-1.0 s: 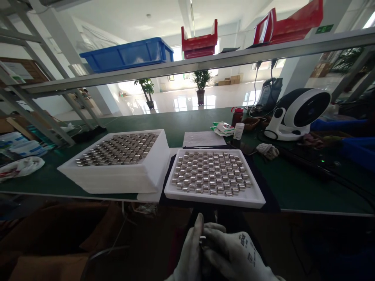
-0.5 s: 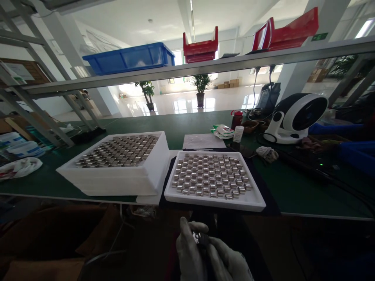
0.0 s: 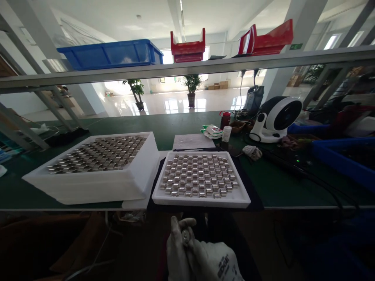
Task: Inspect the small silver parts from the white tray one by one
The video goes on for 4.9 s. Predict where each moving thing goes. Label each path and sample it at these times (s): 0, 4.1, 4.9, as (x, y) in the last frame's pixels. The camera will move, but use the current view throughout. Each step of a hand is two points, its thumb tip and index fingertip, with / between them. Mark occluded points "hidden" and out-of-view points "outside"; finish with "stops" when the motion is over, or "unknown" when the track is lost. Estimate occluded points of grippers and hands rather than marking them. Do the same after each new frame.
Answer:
small metal gauge tool: (189, 241) (206, 234) (247, 186)
small silver cylindrical part: (186, 236) (203, 233) hidden
left hand: (180, 219)/(189, 225) (195, 213)/(211, 213) (202, 195)/(209, 194)
right hand: (190, 252)/(186, 245) (209, 240)/(200, 219) (249, 188)/(244, 184)

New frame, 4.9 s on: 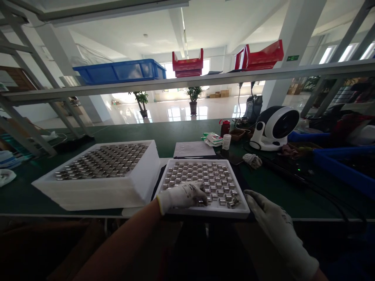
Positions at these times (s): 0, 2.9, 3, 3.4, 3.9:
small metal gauge tool: (246, 194) hidden hidden (217, 207) (227, 193)
small silver cylindrical part: hidden hidden (187, 242) (186, 202) hidden

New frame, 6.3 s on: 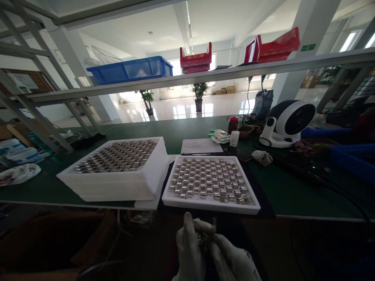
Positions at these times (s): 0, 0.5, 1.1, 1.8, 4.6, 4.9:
small metal gauge tool: (205, 240) (202, 238) (238, 200) (215, 199) (203, 236) (224, 216)
small silver cylindrical part: hidden hidden hidden (195, 213) (201, 232) (213, 199)
left hand: (209, 225)/(213, 232) (193, 223)/(206, 220) (205, 196)/(210, 192) (200, 203)/(205, 196) (202, 228)/(203, 210) (214, 198)/(221, 194)

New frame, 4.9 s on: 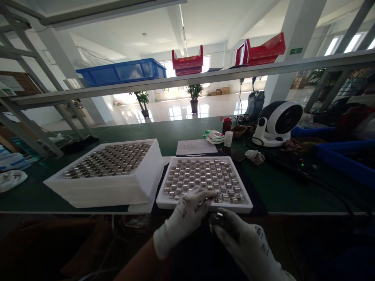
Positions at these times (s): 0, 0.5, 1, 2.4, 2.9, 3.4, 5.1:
small metal gauge tool: (218, 216) (227, 196) (206, 191) hidden (201, 240) (211, 229) hidden
small silver cylindrical part: hidden hidden (195, 200) hidden (195, 238) (208, 227) hidden
left hand: (208, 199)/(216, 195) (207, 196)/(210, 187) (198, 184)/(202, 180) (193, 209)/(215, 215) (186, 211)/(206, 234) (204, 206)/(217, 208) (188, 206)/(209, 225)
right hand: (219, 225)/(214, 209) (226, 199)/(225, 192) (207, 192)/(205, 190) (208, 247)/(193, 230) (204, 241)/(195, 244) (213, 236)/(205, 217) unknown

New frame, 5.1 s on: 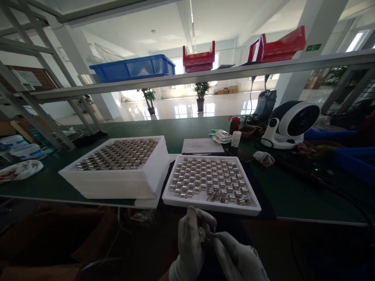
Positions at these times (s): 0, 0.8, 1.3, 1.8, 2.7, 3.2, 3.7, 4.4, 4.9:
small metal gauge tool: hidden (210, 228) (210, 228) (225, 223) (253, 216) (248, 213) (246, 215) (236, 222) (225, 229)
small silver cylindrical part: (202, 233) (207, 226) (203, 229) (197, 233) hidden hidden hidden hidden hidden
small silver cylindrical part: hidden hidden hidden hidden hidden hidden hidden (219, 221) (207, 244)
left hand: (194, 204)/(215, 225) (199, 208)/(205, 196) (194, 207)/(214, 215) (190, 215)/(208, 234) (217, 187)/(219, 184) (215, 189)/(220, 173) (217, 192)/(221, 175) (220, 203)/(229, 201) (200, 212)/(216, 234)

